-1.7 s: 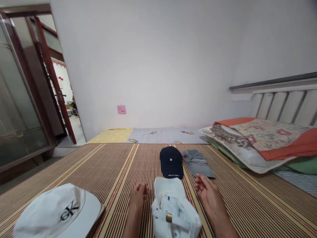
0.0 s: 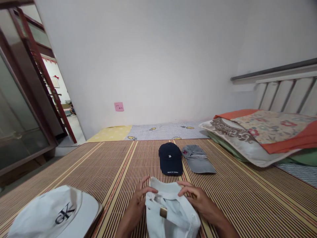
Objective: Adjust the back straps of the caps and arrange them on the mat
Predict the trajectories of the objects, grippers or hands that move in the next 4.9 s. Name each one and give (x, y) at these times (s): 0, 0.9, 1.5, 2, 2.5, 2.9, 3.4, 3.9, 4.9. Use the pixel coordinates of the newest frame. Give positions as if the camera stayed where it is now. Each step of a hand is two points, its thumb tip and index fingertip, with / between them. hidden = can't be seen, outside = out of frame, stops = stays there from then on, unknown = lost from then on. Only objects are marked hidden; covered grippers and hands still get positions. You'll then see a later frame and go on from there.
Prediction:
white cap with navy pony logo: (170, 212) (178, 199) (172, 203) (168, 206) (169, 206) (169, 207) (167, 209) (173, 208) (163, 204)
left hand: (152, 194)/(157, 194) (144, 193)/(150, 192) (146, 188)/(168, 187) (146, 190)/(158, 180) (140, 184)/(162, 178) (138, 187)/(159, 182) (136, 189)/(154, 181) (152, 186)/(166, 182) (139, 183)/(154, 177)
right hand: (181, 198)/(180, 198) (203, 177)/(185, 172) (195, 175)/(179, 178) (190, 181)/(174, 180) (189, 180)/(176, 177) (189, 180)/(176, 178) (184, 182)/(173, 178) (191, 180)/(176, 177) (180, 184)/(174, 182)

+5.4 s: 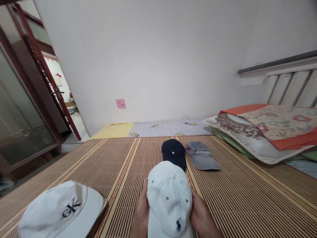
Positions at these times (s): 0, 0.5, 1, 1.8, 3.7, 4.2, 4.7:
white cap with navy pony logo: (169, 202) (173, 199) (175, 198) (190, 189) (213, 190) (204, 184) (171, 165)
left hand: (147, 179)/(162, 173) (152, 183)/(168, 176) (153, 182)/(161, 176) (164, 190)/(169, 186) (186, 213)/(195, 203) (181, 206)/(186, 197) (161, 190)/(160, 186)
right hand: (184, 180)/(178, 181) (188, 178)/(180, 176) (189, 181)/(182, 181) (205, 175)/(198, 169) unknown

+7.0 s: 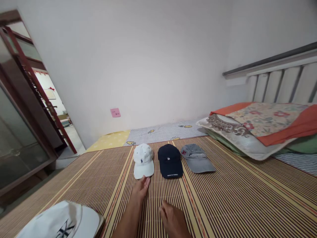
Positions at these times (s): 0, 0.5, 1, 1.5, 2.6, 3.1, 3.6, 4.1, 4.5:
left hand: (144, 175)/(143, 172) (146, 178)/(145, 174) (145, 179)/(143, 175) (144, 179)/(142, 179) stops
right hand: (162, 206)/(161, 211) (162, 206)/(162, 213) (163, 206)/(162, 213) (162, 206)/(162, 212) (162, 207)/(162, 215) (191, 177)/(192, 178) (203, 163)/(202, 164) (208, 164)/(207, 164) (192, 177)/(192, 177)

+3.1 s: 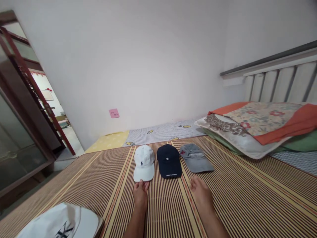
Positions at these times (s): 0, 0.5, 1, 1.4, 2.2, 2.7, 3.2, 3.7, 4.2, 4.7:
left hand: (141, 180)/(141, 181) (141, 179)/(141, 180) (142, 180)/(141, 180) (143, 180)/(142, 180) (143, 180)/(143, 180) (143, 180)/(143, 180) (143, 180)/(143, 183) (146, 179)/(144, 178) (150, 175)/(150, 174) (151, 175)/(152, 175)
right hand: (190, 177)/(190, 178) (202, 163)/(200, 164) (207, 163)/(206, 164) (191, 177)/(191, 177) (179, 169)/(178, 169) (179, 170)/(178, 170) (170, 193)/(169, 196) (155, 215)/(155, 219) stops

